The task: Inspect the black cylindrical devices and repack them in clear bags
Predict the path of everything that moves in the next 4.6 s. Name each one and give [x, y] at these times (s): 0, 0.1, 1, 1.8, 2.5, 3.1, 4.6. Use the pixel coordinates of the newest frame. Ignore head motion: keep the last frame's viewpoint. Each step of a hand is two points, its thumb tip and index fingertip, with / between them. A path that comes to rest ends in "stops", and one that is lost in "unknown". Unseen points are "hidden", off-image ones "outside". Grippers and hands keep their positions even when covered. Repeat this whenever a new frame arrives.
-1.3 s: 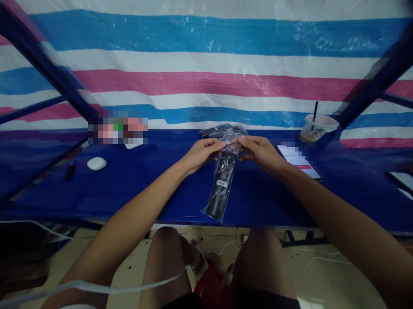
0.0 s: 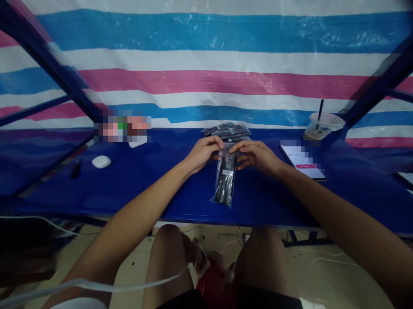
black device in a clear bag: [225, 178] [227, 178] [231, 178] [256, 147] hidden hidden [262, 147]
black cylindrical device with white label: hidden hidden hidden [230, 141] [229, 142] [227, 146] [213, 134]
clear plastic sleeve bag: hidden hidden hidden [230, 141] [231, 142] [229, 145] [228, 132]
left hand: [224, 149]/[221, 149] [225, 150]/[221, 150] [222, 150]/[221, 149] [218, 154]/[226, 143] [219, 148]/[214, 140] [222, 155]/[224, 143] [208, 142]/[207, 129]
right hand: [235, 150]/[230, 152] [235, 144]/[232, 152] [227, 164]/[229, 153] [252, 138]/[254, 131] [246, 149]/[243, 143] [243, 144]/[239, 137] [260, 126]/[263, 127]

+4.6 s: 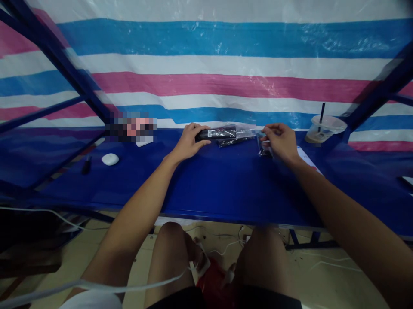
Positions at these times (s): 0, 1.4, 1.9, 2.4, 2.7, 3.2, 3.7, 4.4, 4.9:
black cylindrical device with white label: [216, 135] [223, 143] [230, 144] [261, 129] [285, 131] [247, 166] [231, 146] [232, 152] [235, 151]
clear plastic sleeve bag: [231, 133] [230, 142] [228, 144] [225, 143] [228, 145] hidden hidden hidden hidden
left hand: [211, 142]/[211, 130] [220, 151]/[221, 138] [216, 154]/[218, 143] [210, 153]/[211, 145] [210, 153]/[212, 145] [231, 163]/[234, 145] [214, 152]/[211, 139] [226, 158]/[234, 146] [224, 156]/[237, 145]
right hand: [262, 128]/[265, 129] [251, 134]/[241, 143] [263, 124]/[251, 139] [284, 117]/[280, 119] [289, 120]/[298, 108] [237, 163]/[230, 147] [249, 148]/[244, 141] [242, 148]/[241, 144] [242, 149]/[241, 144]

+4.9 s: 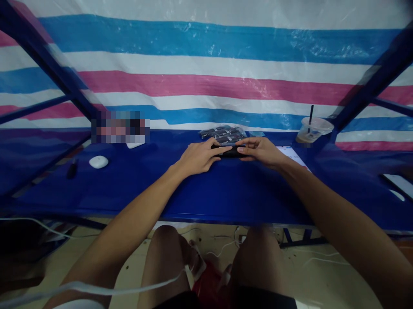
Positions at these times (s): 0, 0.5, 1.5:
black cylindrical device with white label: [229, 152] [225, 149] [216, 146]
left hand: [218, 157]/[231, 147] [216, 154]/[225, 141] [210, 151]/[218, 139]
right hand: [236, 150]/[235, 145] [237, 150]/[233, 140] [240, 139]/[242, 144]

